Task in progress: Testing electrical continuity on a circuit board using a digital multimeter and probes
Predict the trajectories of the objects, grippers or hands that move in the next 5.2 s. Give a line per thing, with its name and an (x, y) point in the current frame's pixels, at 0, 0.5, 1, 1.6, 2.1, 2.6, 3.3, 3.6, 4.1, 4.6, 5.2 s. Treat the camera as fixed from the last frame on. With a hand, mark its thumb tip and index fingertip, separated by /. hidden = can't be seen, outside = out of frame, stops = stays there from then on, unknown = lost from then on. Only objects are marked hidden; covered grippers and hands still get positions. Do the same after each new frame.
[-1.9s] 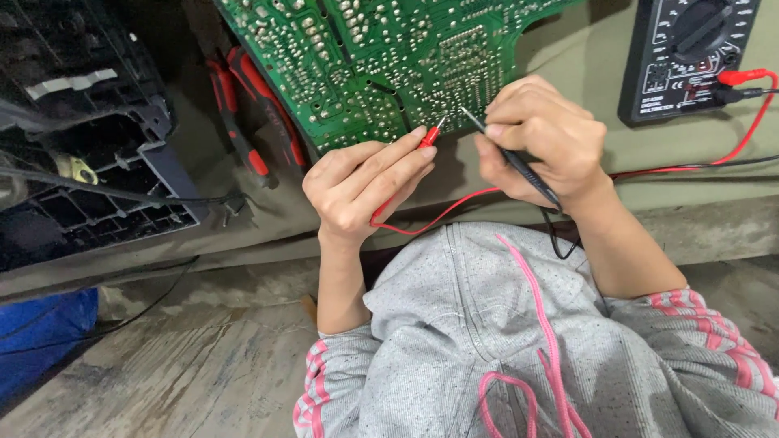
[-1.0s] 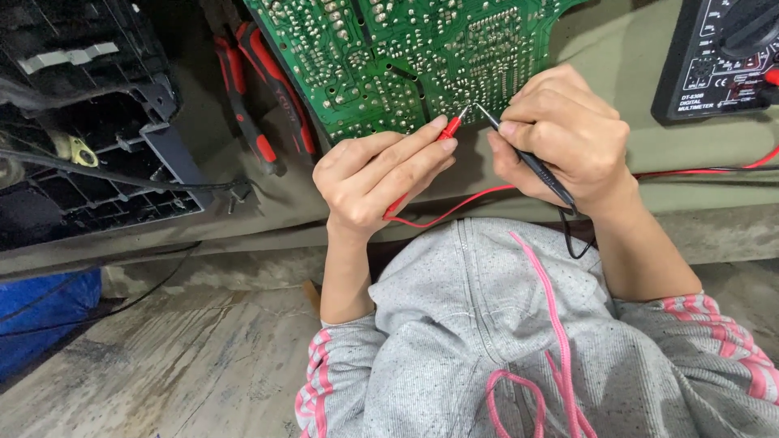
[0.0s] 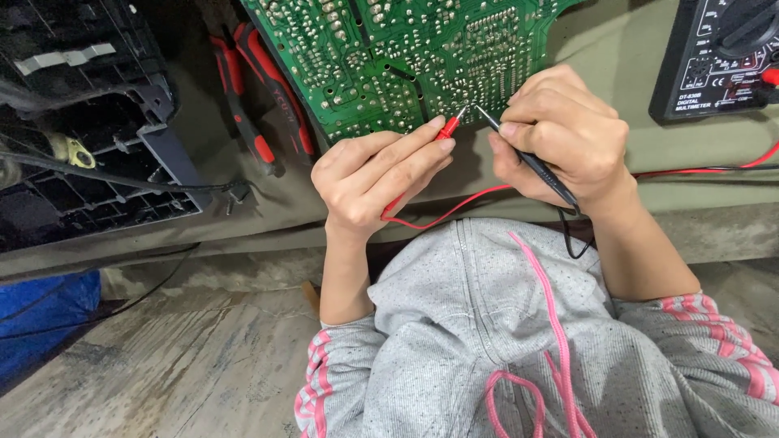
red multimeter probe: (448, 130) (446, 129) (448, 129) (446, 129) (451, 121) (451, 119) (451, 118) (451, 118) (449, 118) (450, 118) (455, 105)
black multimeter probe: (532, 162) (526, 159) (527, 163) (535, 159) (531, 157) (530, 157) (533, 159) (533, 160) (530, 158) (547, 152) (535, 142)
left hand: (442, 143)/(444, 140) (441, 140)/(444, 138) (442, 143)/(448, 138) (441, 144)/(442, 137) (447, 137)/(452, 128) (447, 135)/(448, 127) (445, 135)/(450, 128) (443, 136)/(452, 128) (442, 133)/(448, 127) (445, 136)/(446, 128) (448, 121)/(449, 112)
right hand: (489, 126)/(519, 143) (483, 127)/(512, 139) (485, 126)/(515, 143) (492, 129)/(515, 136) (490, 124)/(515, 137) (490, 124)/(519, 135) (490, 121)/(520, 137) (489, 119)/(520, 138) (491, 119)/(517, 136) (507, 114)/(528, 124) (498, 113)/(517, 117)

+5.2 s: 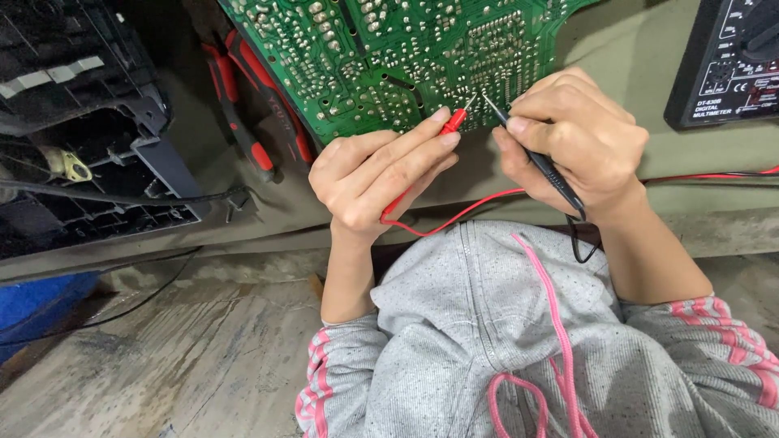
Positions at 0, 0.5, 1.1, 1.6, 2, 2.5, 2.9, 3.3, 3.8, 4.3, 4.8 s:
red multimeter probe: (453, 123) (453, 122) (462, 119) (461, 119) (463, 120) (463, 120) (469, 120) (471, 120) (463, 123) (446, 137) (452, 169)
black multimeter probe: (539, 159) (538, 158) (538, 160) (537, 161) (536, 162) (537, 161) (544, 165) (549, 165) (540, 165) (543, 160) (568, 177)
left hand: (445, 140)/(446, 131) (447, 136)/(448, 129) (454, 138)/(459, 126) (452, 140)/(458, 128) (452, 134)/(458, 125) (454, 138)/(460, 127) (459, 139)/(464, 127) (458, 139)/(468, 126) (452, 141)/(462, 129) (442, 162)/(443, 146) (453, 185)/(449, 176)
right hand: (500, 127)/(520, 133) (501, 125)/(521, 129) (499, 124)/(525, 135) (498, 127)/(523, 135) (495, 124)/(522, 139) (499, 124)/(526, 139) (502, 127)/(530, 140) (506, 127)/(533, 139) (499, 128)/(531, 142) (506, 126)/(527, 135) (517, 152)/(543, 142)

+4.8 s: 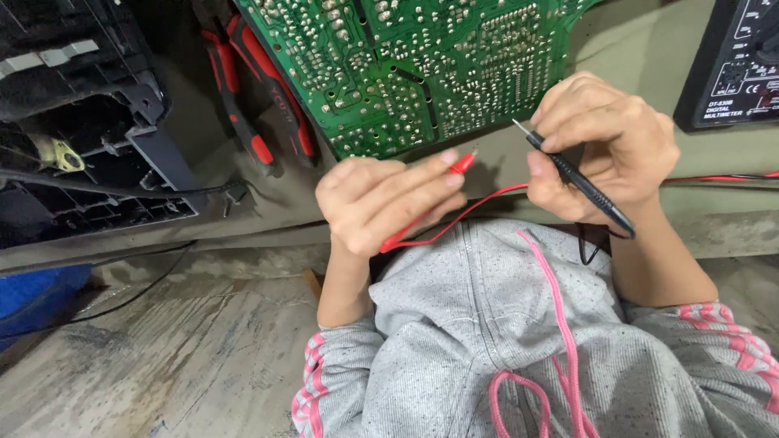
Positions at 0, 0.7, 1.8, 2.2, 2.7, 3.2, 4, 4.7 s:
red multimeter probe: (459, 167) (450, 151) (453, 144) (452, 144) (452, 143) (465, 147) stops
black multimeter probe: (576, 176) (534, 180) (527, 179) (526, 180) (526, 179) (539, 188) (547, 197) (544, 195)
left hand: (459, 184)/(455, 174) (450, 167)/(447, 161) (427, 166)/(450, 151) (434, 165)/(451, 149) (434, 166)/(451, 149) (456, 162)/(463, 155) (454, 164)/(469, 166) (457, 166)/(467, 166)
right hand: (524, 150)/(551, 141) (491, 151)/(515, 163) (483, 147)/(516, 161) (482, 146)/(516, 160) (481, 142)/(516, 161) (493, 146)/(526, 167) (505, 152)/(513, 169) (504, 150)/(514, 171)

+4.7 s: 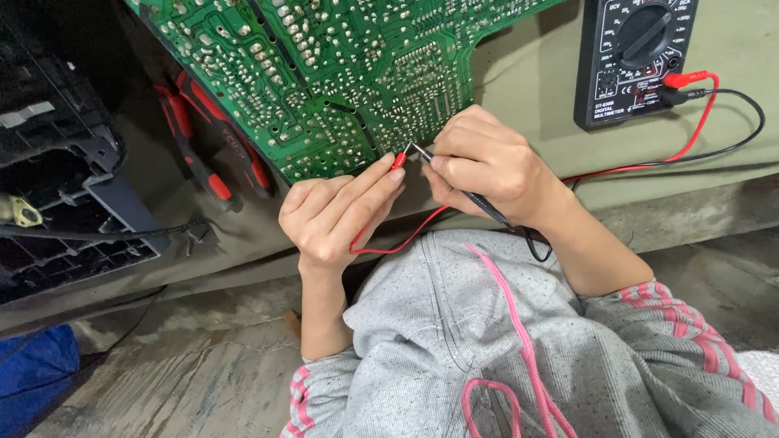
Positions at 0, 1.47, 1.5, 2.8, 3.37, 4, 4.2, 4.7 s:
red multimeter probe: (398, 162) (380, 165) (379, 165) (385, 162) stops
black multimeter probe: (469, 192) (457, 182) stops
left hand: (390, 175)/(400, 175) (377, 179)/(378, 174) (377, 179)/(378, 174) (383, 180)/(383, 170) stops
right hand: (428, 157)/(442, 175) (415, 164)/(440, 166) stops

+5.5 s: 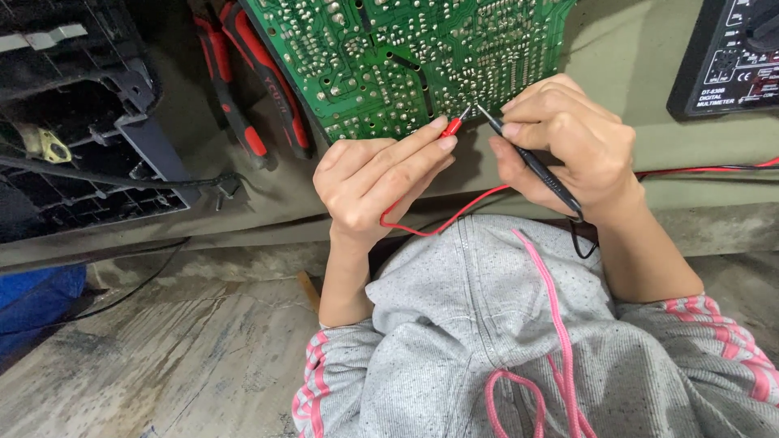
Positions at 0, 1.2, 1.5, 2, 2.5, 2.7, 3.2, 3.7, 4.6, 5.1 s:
red multimeter probe: (450, 129) (449, 125) (448, 127) (449, 121) (461, 109) (462, 108) (460, 110) (456, 112) (450, 129) (459, 128)
black multimeter probe: (534, 163) (525, 156) (522, 156) (521, 161) (526, 162) (526, 161) (526, 162) (523, 158) (545, 157) (571, 155)
left hand: (442, 148)/(447, 138) (446, 145)/(446, 135) (443, 144)/(445, 137) (441, 140)/(445, 130) (454, 126)/(455, 117) (451, 124)/(457, 116) (450, 129)/(456, 119) (446, 130)/(452, 120) (446, 150)/(441, 137) (460, 150)/(451, 137)
right hand: (494, 138)/(515, 137) (489, 125)/(513, 131) (483, 125)/(510, 129) (485, 129)/(513, 135) (488, 127)/(519, 139) (490, 126)/(520, 137) (489, 123)/(521, 138) (487, 125)/(513, 137) (502, 135)/(528, 126) (525, 127)/(547, 124)

